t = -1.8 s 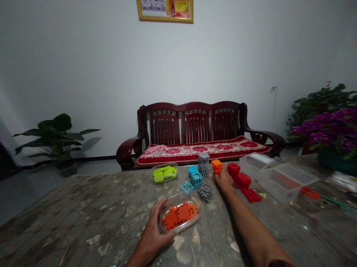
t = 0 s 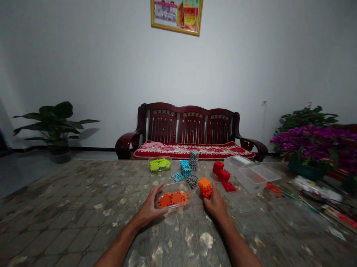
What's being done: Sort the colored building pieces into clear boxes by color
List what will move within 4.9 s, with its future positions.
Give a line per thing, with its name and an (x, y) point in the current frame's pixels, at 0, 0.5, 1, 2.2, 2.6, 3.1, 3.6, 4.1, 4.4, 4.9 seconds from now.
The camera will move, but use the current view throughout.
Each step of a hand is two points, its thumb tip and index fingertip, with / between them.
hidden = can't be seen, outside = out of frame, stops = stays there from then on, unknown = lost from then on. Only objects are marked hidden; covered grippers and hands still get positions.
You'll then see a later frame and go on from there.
clear plastic box of orange pieces: (173, 197) (176, 197) (176, 196) (177, 196) (177, 196) (175, 196) (181, 200) stops
orange building piece: hidden hidden (202, 180) (182, 188) (182, 188) (182, 188) (182, 188) (182, 188) (182, 188) hidden
orange building piece: hidden hidden hidden hidden (205, 184) (193, 186) (172, 201) stops
orange building piece: hidden hidden hidden hidden hidden hidden hidden hidden (206, 186) (188, 193)
left hand: (168, 208)/(164, 185) (171, 207)/(167, 184) (169, 208)/(167, 184) (169, 210)/(167, 184) (170, 209)/(167, 184) (170, 210)/(167, 184) (177, 215)/(171, 185) stops
right hand: (207, 196)/(213, 182) (212, 191)/(215, 177) (203, 185)/(207, 174) (203, 183)/(198, 173) (207, 187)/(206, 174) (194, 191)/(190, 177) (191, 187)/(185, 178) (207, 187)/(207, 176) (209, 187)/(208, 178) (193, 197)/(187, 183)

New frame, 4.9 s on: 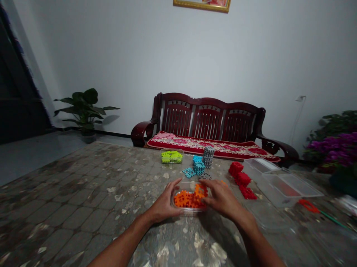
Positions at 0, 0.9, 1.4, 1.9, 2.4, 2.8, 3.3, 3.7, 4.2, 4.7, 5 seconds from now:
clear plastic box of orange pieces: (190, 197) (191, 198) (192, 198) (190, 198) (190, 196) (186, 189) stops
orange building piece: hidden (220, 188) (219, 186) (209, 186) (186, 194) hidden hidden hidden hidden hidden hidden
left hand: (185, 213)/(180, 180) (185, 212)/(181, 180) (185, 213)/(181, 180) (186, 213)/(181, 180) (183, 210)/(179, 178) (182, 202)/(176, 174) stops
right hand: (206, 199)/(199, 182) (226, 192)/(224, 181) (219, 187)/(220, 180) (208, 191)/(205, 177) (212, 182)/(207, 172) (220, 187)/(222, 176) (221, 188)/(219, 175) (209, 182)/(205, 169) (229, 175)/(227, 171) (228, 181)/(224, 178) (227, 182)/(223, 180)

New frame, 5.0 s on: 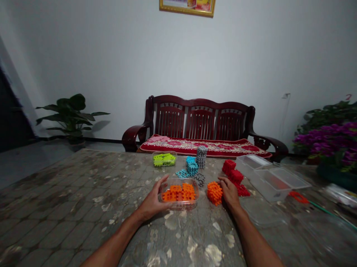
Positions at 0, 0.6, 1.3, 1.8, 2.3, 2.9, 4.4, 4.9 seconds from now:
orange building piece: hidden hidden hidden hidden hidden (216, 188) (177, 192) (177, 192)
right hand: (221, 181)/(217, 179) (220, 182)/(216, 179) (220, 181)/(217, 179) (222, 179)/(220, 177) (212, 186)/(215, 176) (215, 190)/(217, 177) (214, 191)/(216, 179) (219, 190)/(217, 177)

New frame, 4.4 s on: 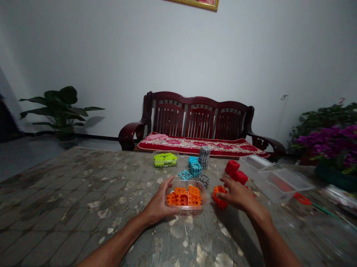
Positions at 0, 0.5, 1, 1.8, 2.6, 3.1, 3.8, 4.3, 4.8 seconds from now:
orange building piece: (220, 191) (222, 189) (183, 193) (177, 196) (177, 196) hidden hidden hidden hidden
orange building piece: hidden hidden hidden (220, 193) (203, 185) (193, 193) (183, 195) hidden hidden
right hand: (220, 194)/(220, 181) (226, 192)/(223, 179) (191, 202)/(184, 180) (223, 198)/(220, 182) (209, 193)/(201, 180) (199, 185)/(190, 176) (186, 189)/(179, 182) (182, 192)/(178, 193) (220, 190)/(221, 180)

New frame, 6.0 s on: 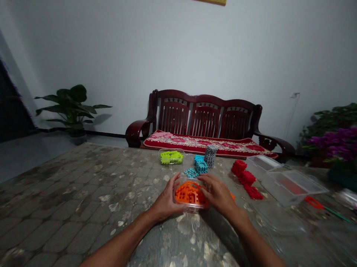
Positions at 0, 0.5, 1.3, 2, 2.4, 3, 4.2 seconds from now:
orange building piece: hidden (226, 194) (218, 184) hidden hidden hidden hidden
orange building piece: hidden hidden hidden (226, 195) (225, 195) (216, 188) hidden
right hand: (203, 188)/(197, 179) (232, 197)/(227, 184) (222, 192)/(215, 177) (230, 199)/(225, 184) (233, 200)/(226, 187) (219, 195)/(212, 177) (231, 195)/(227, 186)

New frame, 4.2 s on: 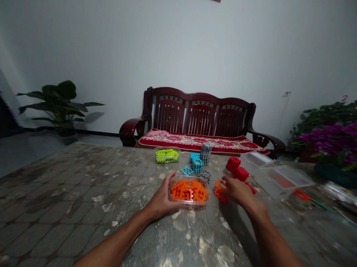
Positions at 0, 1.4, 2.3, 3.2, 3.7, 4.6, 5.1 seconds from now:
stack of orange building pieces: (221, 196) (221, 196) (221, 196) (221, 193) (220, 192) (197, 187) hidden
orange building piece: (220, 188) (189, 190) hidden hidden hidden hidden hidden
orange building piece: hidden (219, 190) (185, 188) (189, 190) (189, 190) hidden hidden
right hand: (226, 191)/(222, 182) (223, 196)/(220, 187) (190, 186)/(183, 178) (225, 198)/(222, 183) (224, 195)/(224, 177) (200, 183)/(193, 176) (214, 194)/(209, 188)

